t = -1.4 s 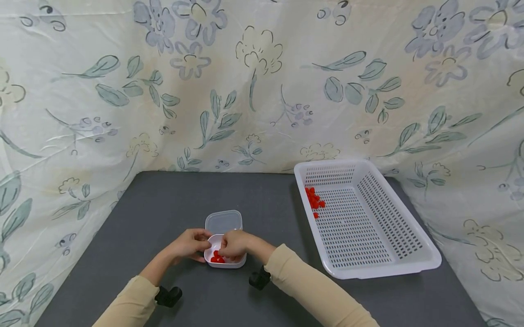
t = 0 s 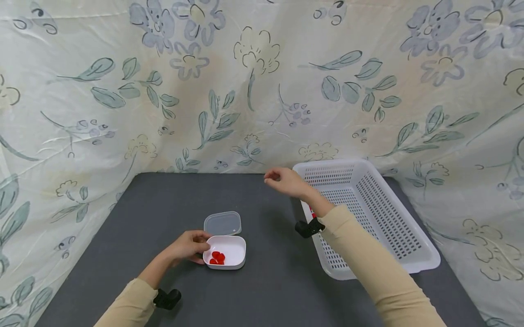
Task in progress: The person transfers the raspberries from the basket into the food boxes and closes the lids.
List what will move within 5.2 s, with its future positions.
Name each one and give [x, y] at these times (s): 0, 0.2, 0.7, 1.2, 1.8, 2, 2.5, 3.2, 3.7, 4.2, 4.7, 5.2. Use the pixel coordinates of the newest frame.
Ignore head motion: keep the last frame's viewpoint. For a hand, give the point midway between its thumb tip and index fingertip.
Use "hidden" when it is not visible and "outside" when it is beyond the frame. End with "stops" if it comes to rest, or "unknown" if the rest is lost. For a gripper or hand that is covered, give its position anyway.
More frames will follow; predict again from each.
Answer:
red raspberry: [314, 215] [314, 215] [314, 215] [314, 215] [314, 215] [314, 215] [314, 216] [314, 215] [317, 204] [310, 191] [289, 191] [268, 202]
right hand: [266, 181] [283, 176] [309, 182] [318, 197] [319, 213] [318, 214] [314, 216] [314, 215] [318, 203] [310, 190] [289, 189] [268, 201]

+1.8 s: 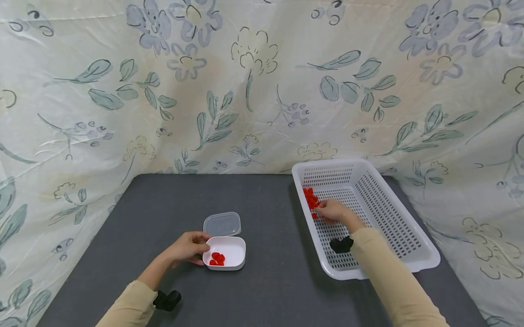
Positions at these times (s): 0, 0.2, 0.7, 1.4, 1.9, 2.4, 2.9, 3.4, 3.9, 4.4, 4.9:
red raspberry: [314, 215] [314, 215] [314, 215] [314, 214] [317, 204] [309, 190] [289, 191] [268, 202] [246, 220] [229, 240] [221, 253]
right hand: [319, 213] [318, 214] [314, 216] [314, 215] [317, 202] [310, 189] [289, 189] [267, 201] [245, 220] [228, 241] [220, 255]

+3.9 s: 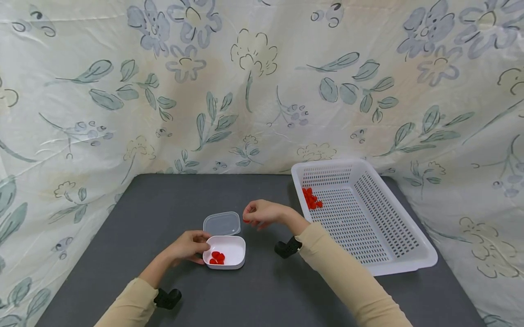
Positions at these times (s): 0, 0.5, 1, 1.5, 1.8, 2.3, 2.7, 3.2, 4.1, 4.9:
red raspberry: [246, 220] [229, 239] [221, 252] [220, 256] stops
right hand: [245, 219] [228, 240] [220, 254] [221, 257] [220, 257] [222, 239] [237, 212] [264, 183] [311, 182] [322, 204]

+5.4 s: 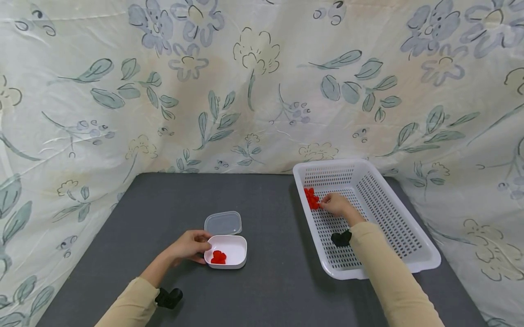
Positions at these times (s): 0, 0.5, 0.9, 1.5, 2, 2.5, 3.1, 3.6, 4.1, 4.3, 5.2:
red raspberry: [320, 205] [319, 208] [317, 214] [316, 214] [314, 216] [314, 215] [316, 207] [309, 194] [284, 200] [274, 205] [235, 238]
right hand: [325, 206] [323, 209] [320, 214] [315, 215] [315, 217] [315, 217] [317, 206] [309, 193] [284, 199] [274, 204] [234, 239]

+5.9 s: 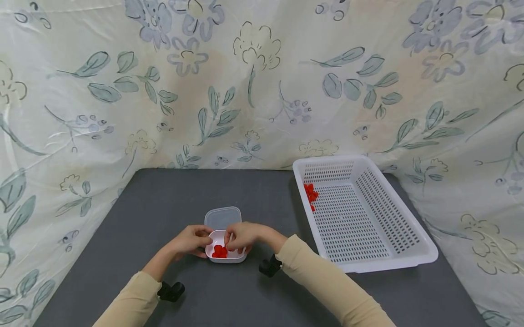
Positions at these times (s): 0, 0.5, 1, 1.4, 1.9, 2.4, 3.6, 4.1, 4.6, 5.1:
red raspberry: [228, 248] [227, 255] [239, 256] stops
right hand: [229, 248] [228, 251] [234, 225] [255, 193] [285, 176] [310, 184] [317, 209] [315, 212] [312, 210] [316, 202]

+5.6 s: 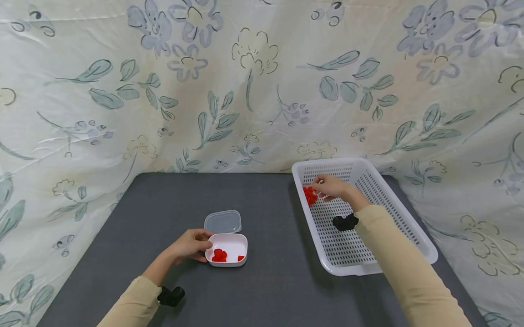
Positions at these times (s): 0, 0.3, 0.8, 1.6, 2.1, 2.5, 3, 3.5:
red raspberry: [314, 188] [308, 183] [290, 190] [257, 209] [236, 229] [227, 241] [226, 251] [225, 254]
right hand: [315, 188] [309, 183] [288, 187] [256, 209] [236, 230] [228, 242] [227, 253] [227, 254]

